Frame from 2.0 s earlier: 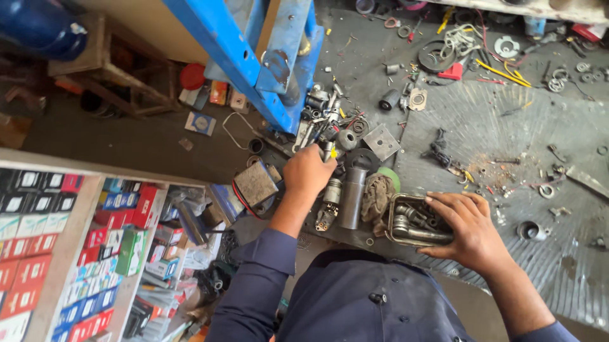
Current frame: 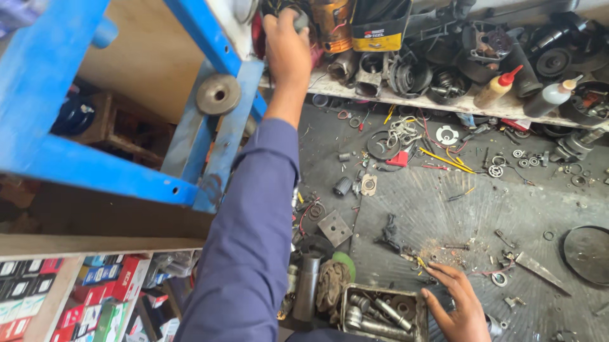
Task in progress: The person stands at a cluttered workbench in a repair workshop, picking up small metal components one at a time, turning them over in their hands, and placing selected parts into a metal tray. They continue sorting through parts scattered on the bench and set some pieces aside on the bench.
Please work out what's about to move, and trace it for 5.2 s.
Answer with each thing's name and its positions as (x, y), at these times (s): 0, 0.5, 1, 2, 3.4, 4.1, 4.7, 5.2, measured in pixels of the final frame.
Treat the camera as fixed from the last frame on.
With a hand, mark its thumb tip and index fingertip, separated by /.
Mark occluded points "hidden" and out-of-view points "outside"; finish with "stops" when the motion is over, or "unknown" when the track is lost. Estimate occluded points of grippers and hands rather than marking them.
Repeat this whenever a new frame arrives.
large steel cylinder sleeve: (306, 286) (306, 286) (306, 286) (310, 287) (446, 213) stops
small dark pinion gear: (343, 186) (343, 186) (343, 186) (343, 186) hidden (364, 276) (363, 300) (367, 290)
short flanged metal shaft: hidden hidden hidden hidden (304, 322) (337, 285) hidden hidden
right hand: (422, 291)/(429, 268) (425, 289)/(431, 268) (424, 290)/(429, 270) (307, 289)/(311, 258) (332, 206)/(317, 192) (366, 298)/(367, 274) (348, 318)/(369, 312) (371, 280)/(358, 294)

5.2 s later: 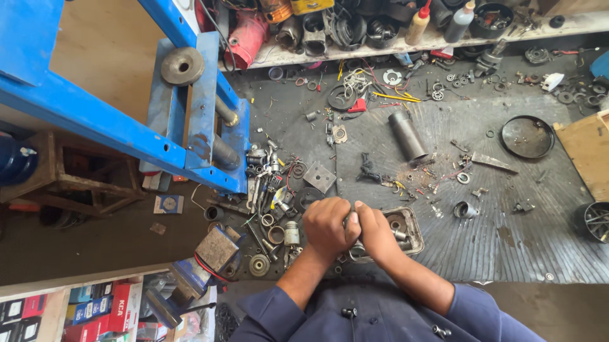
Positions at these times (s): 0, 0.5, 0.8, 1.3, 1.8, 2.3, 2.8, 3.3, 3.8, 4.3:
small dark pinion gear: (361, 220) (362, 212) (368, 212) (375, 209) (364, 193) (304, 137) stops
pale stepped cylindrical metal part: (291, 233) (291, 233) (291, 233) (291, 233) (291, 233) (291, 233) (295, 233) (301, 211) (307, 223) (325, 161)
short flanged metal shaft: hidden hidden hidden (359, 210) (345, 226) (283, 253) (267, 264) (261, 274) stops
left hand: (353, 212)/(344, 215) (351, 196)/(348, 217) (359, 202)/(349, 216) (373, 218)/(373, 200) (357, 224)/(356, 213) (294, 258)/(277, 238) (274, 267)/(268, 251) (268, 275)/(267, 264) (268, 277)/(267, 268) (271, 278)/(270, 268)
right hand: (361, 204)/(354, 223) (358, 224)/(363, 202) (369, 228)/(371, 198) (384, 221)/(385, 197) (377, 200)/(368, 177) (330, 230)/(325, 211) (298, 248)/(287, 217) (296, 214)/(292, 194) (302, 228)/(296, 205) (316, 182)/(316, 157)

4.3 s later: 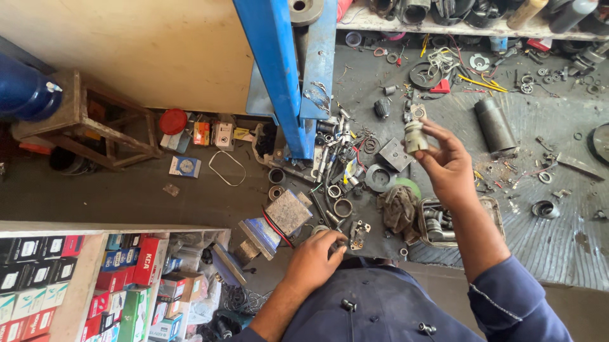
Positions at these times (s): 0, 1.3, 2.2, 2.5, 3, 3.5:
pale stepped cylindrical metal part: (415, 137) (353, 122) stops
short flanged metal shaft: (337, 245) hidden (425, 234) (438, 233) (437, 217) (451, 217)
steel socket wrench: hidden hidden (466, 229) (463, 228) (461, 216) (471, 225)
left hand: (344, 249)/(342, 239) (347, 243)/(335, 224) (413, 236)/(411, 228) (431, 232)/(431, 223) (445, 220)/(437, 210) (439, 205)/(435, 221)
right hand: (414, 156)/(422, 129) (432, 247)/(427, 191) (453, 244)/(445, 206) (450, 236)/(443, 219) (447, 222)/(448, 207) (469, 227)/(476, 214)

